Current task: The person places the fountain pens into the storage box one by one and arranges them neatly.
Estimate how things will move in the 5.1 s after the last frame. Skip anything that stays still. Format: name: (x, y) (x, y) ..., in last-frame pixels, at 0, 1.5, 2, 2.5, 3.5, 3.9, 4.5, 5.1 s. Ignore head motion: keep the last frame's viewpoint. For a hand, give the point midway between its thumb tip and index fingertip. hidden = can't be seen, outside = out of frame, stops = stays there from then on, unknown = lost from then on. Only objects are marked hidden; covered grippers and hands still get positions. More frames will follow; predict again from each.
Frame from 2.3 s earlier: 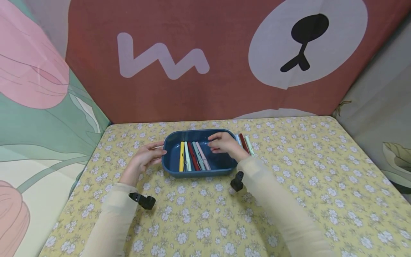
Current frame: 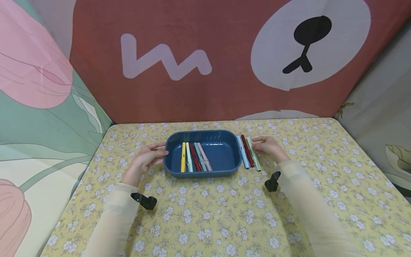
pale green fountain pen: (254, 153) (254, 154) (254, 154) (255, 153) (256, 149) (256, 146) (252, 138) (243, 135)
right hand: (254, 144) (253, 148) (253, 148) (254, 148) (256, 143) (256, 139) (252, 131) (244, 128)

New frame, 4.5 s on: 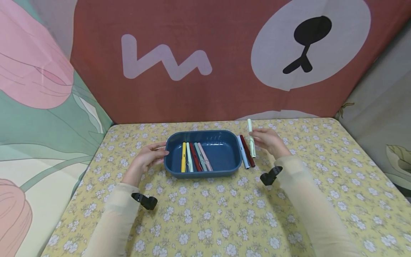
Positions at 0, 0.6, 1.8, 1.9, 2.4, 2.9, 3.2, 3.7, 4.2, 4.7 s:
pale green fountain pen: (252, 138) (243, 135) (225, 140) (224, 141) (218, 145) (216, 149) (216, 151) (214, 153) (211, 154) (211, 155)
right hand: (252, 131) (244, 128) (226, 132) (224, 133) (218, 138) (216, 141) (216, 143) (214, 148) (212, 150) (212, 152)

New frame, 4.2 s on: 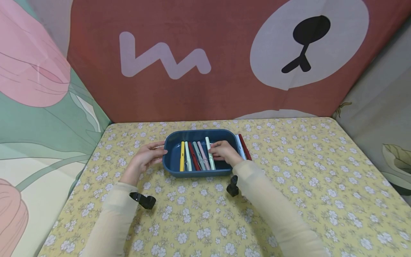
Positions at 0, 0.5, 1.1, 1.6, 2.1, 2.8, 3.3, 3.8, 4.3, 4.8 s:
right hand: (211, 149) (211, 151) (211, 152) (211, 153) (212, 151) (211, 142) (216, 136) (227, 131) (240, 131) (247, 138)

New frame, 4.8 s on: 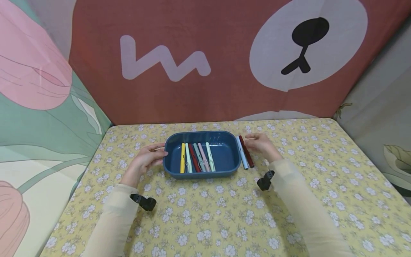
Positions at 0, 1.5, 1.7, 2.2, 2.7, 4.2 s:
dark red fountain pen: (247, 152) (246, 152) (246, 152) (247, 151) (248, 149) (247, 138)
right hand: (247, 139) (247, 149) (247, 149) (246, 149) (249, 146) (248, 135)

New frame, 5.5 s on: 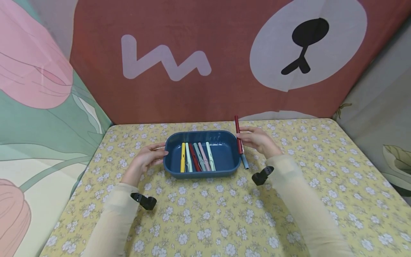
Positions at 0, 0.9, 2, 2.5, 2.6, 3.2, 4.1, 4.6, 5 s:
dark red fountain pen: (239, 135) (228, 137) (216, 146) (214, 149) (214, 150) (214, 153) (214, 155) stops
right hand: (239, 132) (228, 133) (216, 141) (214, 145) (214, 146) (213, 150) (216, 154) (214, 154) (213, 151)

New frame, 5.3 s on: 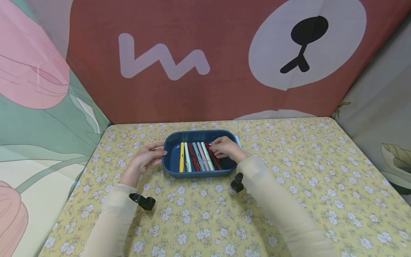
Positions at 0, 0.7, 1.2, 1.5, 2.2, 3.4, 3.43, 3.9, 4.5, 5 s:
light blue fountain pen: (238, 141) (238, 141) (238, 141) (238, 141) (238, 141) (241, 150) (242, 150) (241, 151) (241, 151) (243, 148)
right hand: (212, 147) (225, 133) (237, 133) (239, 136) (244, 143) (242, 148) stops

